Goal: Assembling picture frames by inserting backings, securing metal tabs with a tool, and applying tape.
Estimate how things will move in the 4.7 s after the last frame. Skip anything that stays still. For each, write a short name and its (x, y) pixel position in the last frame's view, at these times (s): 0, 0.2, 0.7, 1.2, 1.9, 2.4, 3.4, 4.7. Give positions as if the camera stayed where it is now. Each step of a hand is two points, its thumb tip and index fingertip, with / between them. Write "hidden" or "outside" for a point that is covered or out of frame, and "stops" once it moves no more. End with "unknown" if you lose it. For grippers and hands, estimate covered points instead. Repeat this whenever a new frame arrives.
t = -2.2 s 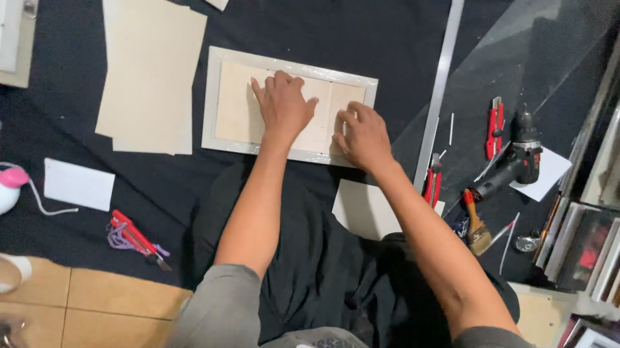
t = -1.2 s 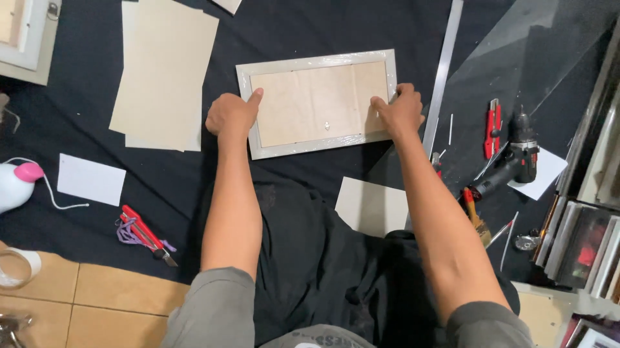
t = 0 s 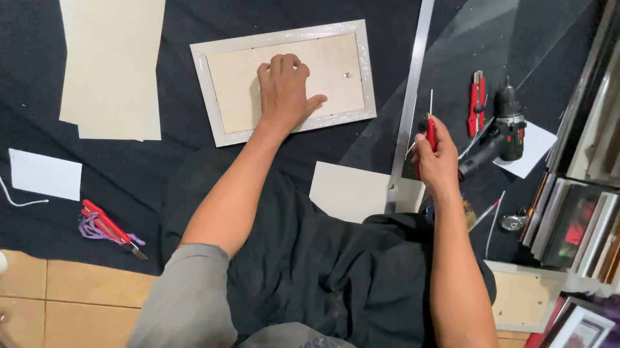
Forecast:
red utility knife: (429, 138) (410, 139) (383, 141) (351, 123) (391, 139) (360, 115) (349, 111) (285, 131)
left hand: (321, 97)/(305, 77) (325, 105)/(311, 64) (328, 105)/(311, 61) (330, 104)/(311, 58) (324, 127)/(322, 59) (325, 99)/(304, 48) (324, 101)/(303, 50) (246, 123)/(194, 80)
right hand: (421, 139)/(426, 117) (412, 127)/(400, 138) (377, 140)/(378, 135) (341, 123)/(355, 125) (390, 123)/(384, 124) (354, 115)/(365, 117) (342, 111)/(355, 111) (277, 132)/(292, 132)

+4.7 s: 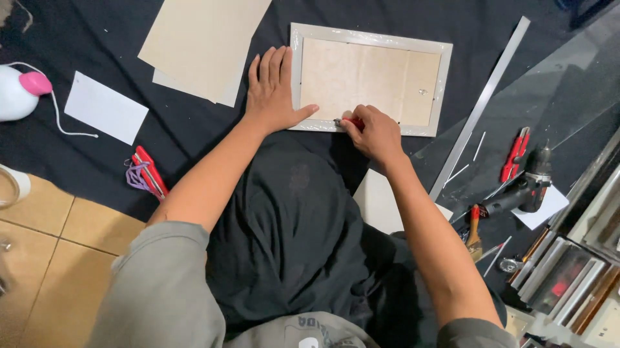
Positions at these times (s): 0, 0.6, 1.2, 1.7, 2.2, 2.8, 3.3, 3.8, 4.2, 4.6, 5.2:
white picture frame with wooden backing: (368, 81) (365, 85) (360, 85) (363, 83) (367, 84) (370, 84) (367, 87) (370, 97) (368, 96) (369, 96) (364, 94)
red utility knife: (356, 123) (327, 91) (322, 92) (322, 90) (376, 58) (372, 57) (354, 69) (427, 71) (426, 69) (422, 75) (443, 132)
left hand: (315, 105)/(285, 50) (315, 105)/(286, 54) (309, 101)/(293, 54) (309, 101)/(294, 52) (311, 105)/(313, 64) (314, 105)/(314, 64) (313, 104)/(313, 65) (412, 130)/(413, 88) (408, 128)/(403, 97) (408, 129)/(402, 99) (410, 137)/(406, 104)
right hand: (344, 122)/(357, 127) (315, 88)/(329, 97) (310, 90)/(322, 98) (312, 88)/(323, 95) (367, 66)/(372, 51) (370, 65)/(367, 55) (355, 77)/(358, 61) (438, 78)/(433, 63) (443, 73)/(436, 60) (435, 78)/(428, 66) (454, 119)/(452, 111)

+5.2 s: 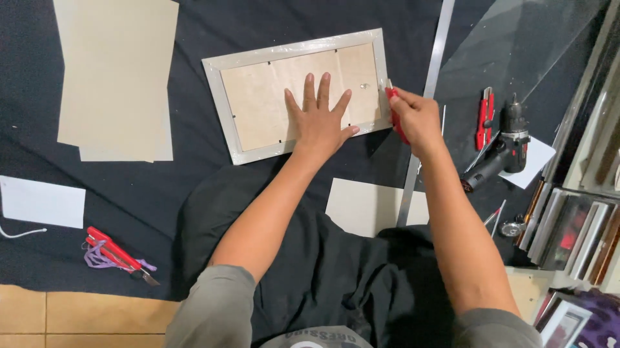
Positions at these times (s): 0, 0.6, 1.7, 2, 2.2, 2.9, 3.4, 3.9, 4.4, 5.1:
white picture frame with wooden backing: (300, 95) (301, 95) (301, 94) (304, 87) (300, 81) (306, 71) (301, 72) (305, 73) (312, 74) (312, 80)
red utility knife: (395, 109) (382, 107) (381, 173) (383, 147) stops
paintbrush with red-tipped handle: (458, 207) (458, 207) (458, 207) (458, 207) (470, 201) (414, 145) (383, 93) (392, 89) (397, 31) (258, 79)
left hand: (358, 127)/(346, 94) (358, 129)/(348, 92) (236, 102)/(206, 103) (246, 103)/(215, 101) (242, 100)/(214, 98) (242, 111)/(198, 59) (243, 117)/(198, 62) (249, 124)/(203, 59) (251, 126)/(206, 61) (252, 132)/(208, 66)
right hand: (395, 98)/(393, 89) (380, 111)/(384, 100) (374, 139)/(396, 128) (411, 149)/(417, 138) (464, 190)/(468, 190) (412, 146)/(414, 137) (392, 91)/(393, 93) (396, 89)/(391, 83) (401, 28)/(402, 29) (253, 76)/(257, 78)

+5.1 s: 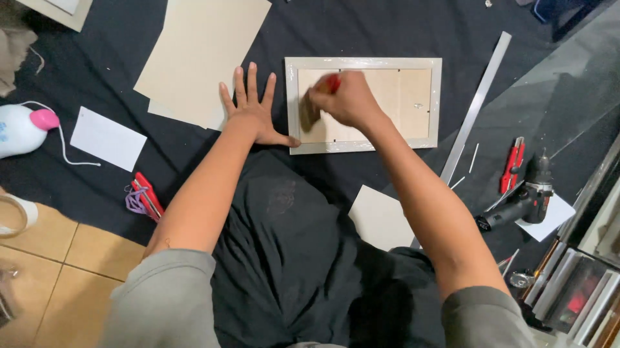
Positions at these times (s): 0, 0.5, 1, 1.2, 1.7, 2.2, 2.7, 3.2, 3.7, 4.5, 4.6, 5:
white picture frame with wooden backing: (363, 104) (366, 107) (364, 101) (357, 96) (356, 79) (352, 74) (361, 83) (366, 93) (362, 91) (365, 88) stops
paintbrush with red-tipped handle: (318, 99) (332, 64) (494, 125) (456, 194) (488, 213) (457, 208) stops
dark blue patterned cloth: (473, 247) (473, 247) (473, 247) (473, 247) (473, 247) (469, 234) (462, 229) (464, 181) (315, 110) (312, 115) (331, 97) (360, 54)
left hand: (295, 145)/(266, 76) (298, 148)/(267, 81) (298, 141)/(270, 74) (295, 133)/(265, 72) (295, 123)/(265, 60) (304, 104)/(266, 91) (295, 116)/(293, 64) (302, 134)/(308, 96) (301, 133)/(304, 96) (300, 139)/(301, 87) (300, 140)/(300, 87) (301, 142)/(293, 90)
right hand: (313, 95)/(316, 97) (329, 61)/(330, 63) (483, 119)/(487, 124) (449, 191)/(458, 186) (451, 189)/(455, 183) (474, 239)/(488, 234) (470, 226)/(482, 223) (479, 178)/(482, 172) (314, 123)/(311, 117) (310, 134)/(303, 131) (331, 114)/(324, 110) (360, 68)/(358, 64)

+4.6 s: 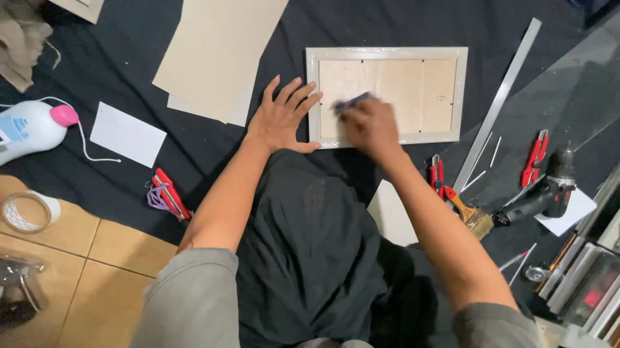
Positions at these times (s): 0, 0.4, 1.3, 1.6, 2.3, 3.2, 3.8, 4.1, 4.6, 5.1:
white picture frame with wooden backing: (387, 97) (387, 93) (382, 87) (381, 85) (396, 85) (408, 66) (402, 75) (398, 82) (395, 86) (388, 85)
dark blue patterned cloth: (353, 103) (383, 64) (386, 73) (408, 52) (448, 41) (504, 123) stops
blue tape dispenser: outside outside outside outside hidden outside outside (601, 3) (580, 6) (580, 6)
left hand: (320, 145)/(322, 93) (321, 146)/(315, 96) (363, 99)/(342, 52) (369, 99)/(341, 54) (371, 107)/(343, 60) (389, 84)/(365, 49) (390, 87)/(365, 54) (386, 93)/(363, 56) (386, 94)/(363, 58) (388, 99)/(373, 54)
right hand: (350, 120)/(344, 116) (381, 76)/(379, 72) (393, 75)/(380, 54) (418, 57)/(414, 39) (440, 53)/(437, 45) outside (592, 14)/(610, 30) (590, 30)/(597, 36) (616, 29)/(598, 30) (586, 45)/(580, 48)

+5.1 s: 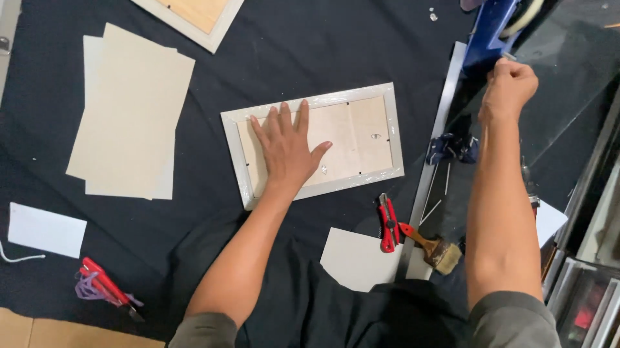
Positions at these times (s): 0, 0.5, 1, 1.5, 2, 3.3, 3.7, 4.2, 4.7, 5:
white picture frame with wooden backing: (314, 145) (305, 152) (292, 154) (288, 152) (291, 151) (312, 145) (312, 145) (294, 148) (280, 144) (275, 140)
strip of clear tape: (508, 58) (467, 73) (314, 107) (268, 115) (270, 114) hidden hidden hidden hidden hidden
strip of clear tape: hidden hidden hidden hidden hidden hidden (502, 56) (339, 144) (246, 165) (239, 166)
left hand: (329, 143)/(302, 103) (330, 147)/(299, 107) (249, 102)/(232, 109) (256, 110)/(236, 112) (260, 110)/(240, 111) (307, 131)/(288, 95) (252, 100)/(214, 72) (221, 134)/(201, 117) (235, 166)/(204, 117) (237, 171)/(204, 112)
right hand: (504, 61)/(499, 64) (457, 73)/(456, 75) (308, 115)/(318, 98) (273, 114)/(287, 111) (271, 111)/(288, 115) (496, 46)/(487, 51) (500, 60)/(494, 67) (340, 140)/(338, 139) (256, 175)/(248, 158) (250, 172)/(245, 158)

